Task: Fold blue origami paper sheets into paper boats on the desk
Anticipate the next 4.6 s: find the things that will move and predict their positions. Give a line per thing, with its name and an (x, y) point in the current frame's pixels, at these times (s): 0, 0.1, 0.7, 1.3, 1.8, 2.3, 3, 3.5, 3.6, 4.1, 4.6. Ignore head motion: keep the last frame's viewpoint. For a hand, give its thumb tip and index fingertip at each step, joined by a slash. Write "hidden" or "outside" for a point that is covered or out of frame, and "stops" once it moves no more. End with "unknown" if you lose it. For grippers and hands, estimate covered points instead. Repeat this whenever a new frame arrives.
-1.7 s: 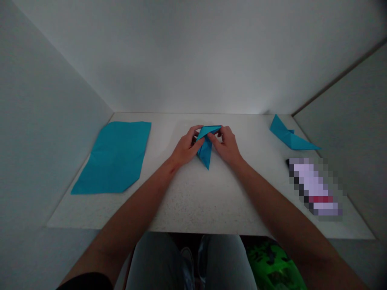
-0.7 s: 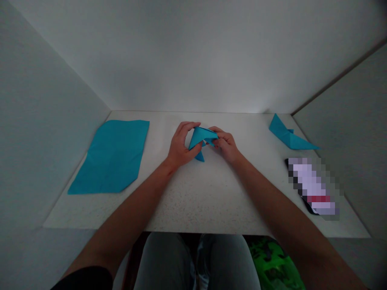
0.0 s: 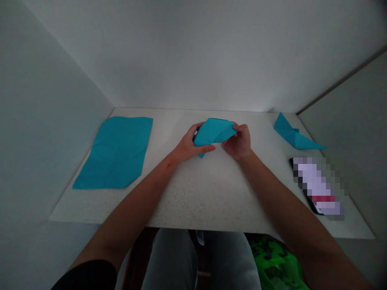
blue origami paper: (213, 132) (213, 130) (208, 129) (211, 137) (208, 138) (208, 130) (208, 130) (203, 132) (201, 127) (199, 121) (205, 125)
left hand: (214, 148)/(206, 125) (214, 145)/(206, 126) (202, 125)/(200, 121) (210, 141)/(213, 134) (205, 140)/(213, 133) unknown
right hand: (232, 122)/(232, 134) (233, 121)/(228, 131) (218, 127)/(217, 129) (215, 128)/(211, 124) (216, 130)/(210, 125) (220, 127)/(213, 121) (229, 119)/(228, 123) (213, 144)/(212, 126) (208, 146)/(214, 123) (206, 137)/(209, 129) (233, 118)/(231, 118)

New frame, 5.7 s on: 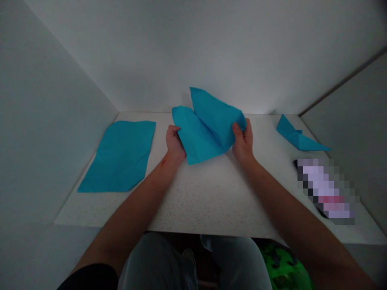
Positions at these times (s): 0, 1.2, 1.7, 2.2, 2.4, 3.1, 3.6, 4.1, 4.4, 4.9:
blue origami paper: (207, 126) (210, 151) (218, 147) (227, 131) (231, 124) (220, 118) (216, 146) (215, 150) (209, 156) (211, 154)
left hand: (179, 121)/(184, 126) (200, 136)/(203, 138) unknown
right hand: (233, 125)/(229, 125) (222, 128)/(222, 123) (245, 118)/(243, 119) unknown

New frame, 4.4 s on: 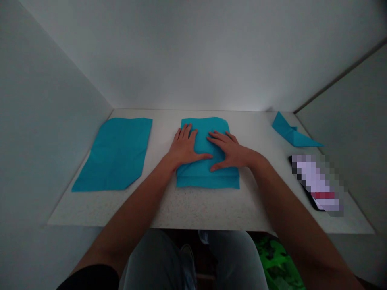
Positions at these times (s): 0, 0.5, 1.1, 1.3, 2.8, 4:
blue origami paper: (207, 153) (208, 152) (205, 177) (205, 184) (117, 149) (110, 152)
left hand: (211, 155)/(198, 130) (209, 146)/(195, 126) (204, 174)/(197, 155) (197, 189)/(186, 163) (105, 149)/(94, 138) (119, 175)/(135, 157)
right hand: (210, 168)/(205, 138) (208, 130)/(213, 120) (224, 201)/(226, 175) (222, 213)/(230, 180) (225, 218)/(225, 186) (223, 218)/(223, 188)

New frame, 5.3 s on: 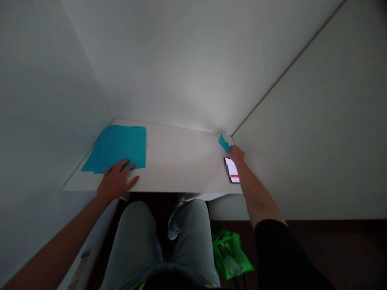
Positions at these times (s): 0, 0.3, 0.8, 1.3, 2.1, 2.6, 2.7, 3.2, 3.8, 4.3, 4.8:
blue origami paper: (226, 145) (207, 144) (175, 180) (174, 170) (175, 172) (176, 176) (175, 178) (171, 180) (174, 176) (176, 178) (182, 182)
left hand: (136, 175)/(135, 165) (136, 175)/(134, 164) (173, 173)/(170, 167) (177, 177)/(171, 164) (174, 163)/(179, 163) (173, 166)/(173, 163) (172, 166)/(173, 165) (172, 166)/(167, 169) (176, 172)/(176, 167) (177, 172)/(175, 167) (179, 173)/(176, 174)
right hand: (229, 150)/(230, 146) (214, 152)/(212, 150) (179, 173)/(177, 171) (180, 168)/(179, 168) (180, 167)/(182, 170) (182, 167)/(185, 170) (180, 169)/(183, 171) (174, 182)/(178, 169) (177, 174)/(174, 171) (177, 172)/(184, 160) (187, 172)/(187, 167)

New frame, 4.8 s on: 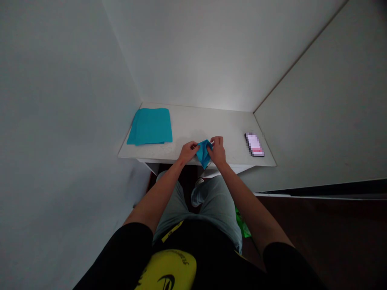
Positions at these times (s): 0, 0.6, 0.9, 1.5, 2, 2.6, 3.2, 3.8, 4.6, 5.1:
blue origami paper: (204, 153) (204, 152) (204, 149) (206, 150) (209, 149) (212, 166) (214, 163) (213, 180) (213, 187) (218, 184)
left hand: (201, 146)/(199, 147) (202, 147)/(198, 147) (200, 147)/(200, 143) (201, 150)/(200, 144) (201, 151)/(202, 141) (200, 170)/(199, 157) (198, 163)/(200, 152) (204, 167)/(202, 162) (206, 167)/(205, 170) (187, 151)/(185, 157)
right hand: (208, 146)/(208, 141) (206, 140)/(208, 145) (214, 141)/(214, 145) (215, 139)/(217, 145) (206, 152)/(209, 151) (215, 161)/(215, 162) (218, 163)/(221, 164) (217, 169)/(216, 170) (217, 178)/(217, 180) (234, 172)/(227, 168)

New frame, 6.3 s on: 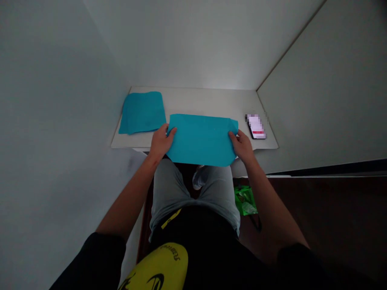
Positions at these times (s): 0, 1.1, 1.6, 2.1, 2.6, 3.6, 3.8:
blue origami paper: (202, 139) (202, 133) (202, 134) (205, 131) (205, 131) (207, 141) (204, 121)
left hand: (175, 129)/(172, 126) (188, 149)/(193, 140) (174, 143)/(180, 137) (197, 129)/(190, 117) (195, 130)/(189, 118) (199, 151)/(201, 145) (180, 127)/(180, 135)
right hand: (228, 132)/(227, 133) (208, 133)/(216, 125) (199, 130)/(212, 120) (208, 124)/(219, 117) (195, 121)/(198, 113) (228, 129)/(224, 125) unknown

